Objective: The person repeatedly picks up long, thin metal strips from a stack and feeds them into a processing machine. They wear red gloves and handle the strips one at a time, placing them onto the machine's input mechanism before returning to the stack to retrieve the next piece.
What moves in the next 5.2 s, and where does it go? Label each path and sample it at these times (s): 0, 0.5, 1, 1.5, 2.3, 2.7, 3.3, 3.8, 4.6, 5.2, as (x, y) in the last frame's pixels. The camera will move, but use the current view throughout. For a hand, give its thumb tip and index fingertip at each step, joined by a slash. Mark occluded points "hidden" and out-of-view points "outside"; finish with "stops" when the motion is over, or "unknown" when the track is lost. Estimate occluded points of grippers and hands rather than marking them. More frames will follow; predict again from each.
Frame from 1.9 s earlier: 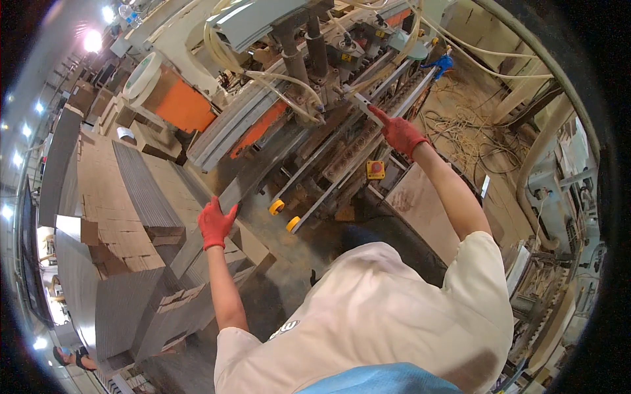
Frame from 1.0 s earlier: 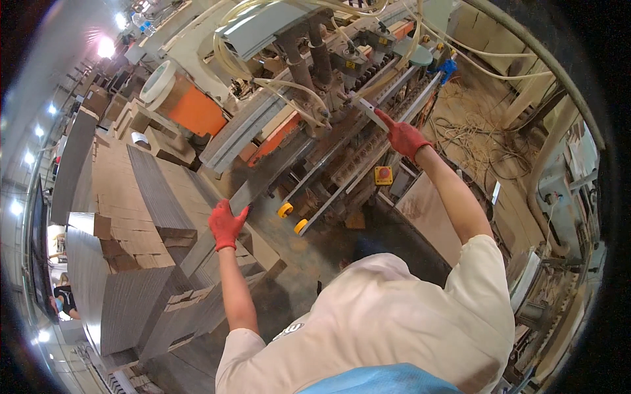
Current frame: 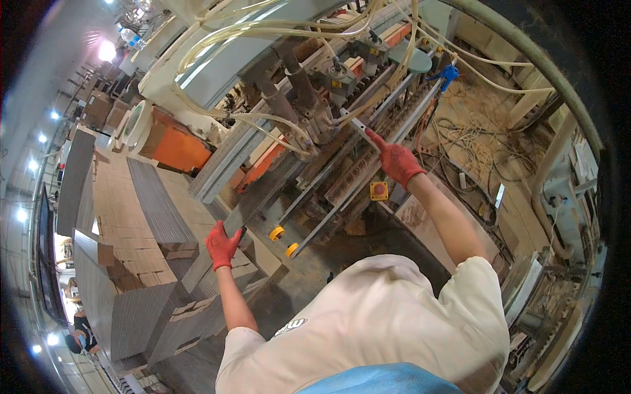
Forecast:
long grey strip: (246, 207) (243, 216) (242, 210) (242, 209) (325, 316) (352, 351) outside outside hidden hidden
short white push board: (365, 133) (362, 126) (371, 123) (392, 120) (392, 133) stops
left hand: (240, 229)/(223, 227) (247, 226)/(228, 221) (244, 226)/(228, 215) (244, 225)/(230, 212) (316, 372)/(314, 381) (401, 378)/(388, 393) (423, 390)/(430, 393) outside (403, 367)/(405, 365) (387, 347)/(390, 345)
right hand: (388, 155)/(370, 128) (388, 148)/(372, 122) (386, 142)/(382, 116) (394, 118)/(395, 103) (326, 281)/(323, 274) (307, 314)/(300, 312) (359, 375)/(353, 373) (359, 357)/(354, 358) (362, 335)/(358, 331) (292, 302)/(283, 294)

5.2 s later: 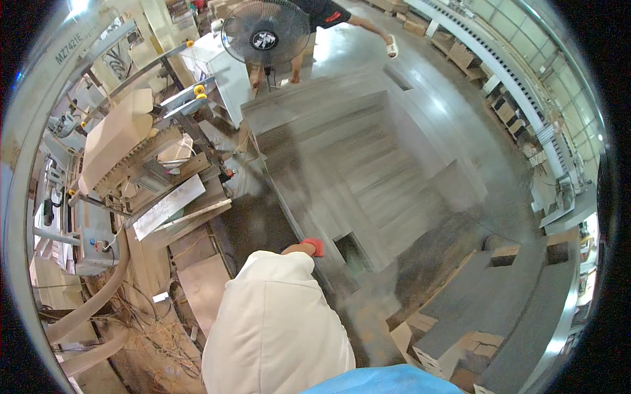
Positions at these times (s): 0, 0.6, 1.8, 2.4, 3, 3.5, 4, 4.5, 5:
long grey strip: hidden hidden outside outside outside (386, 391) (406, 378) outside outside
left hand: (321, 255)/(316, 251) (367, 295)/(372, 289) outside outside outside/(444, 393) (418, 381)/(430, 390) (427, 380)/(433, 388) outside outside
right hand: (394, 366)/(398, 371) outside outside outside outside outside outside outside outside

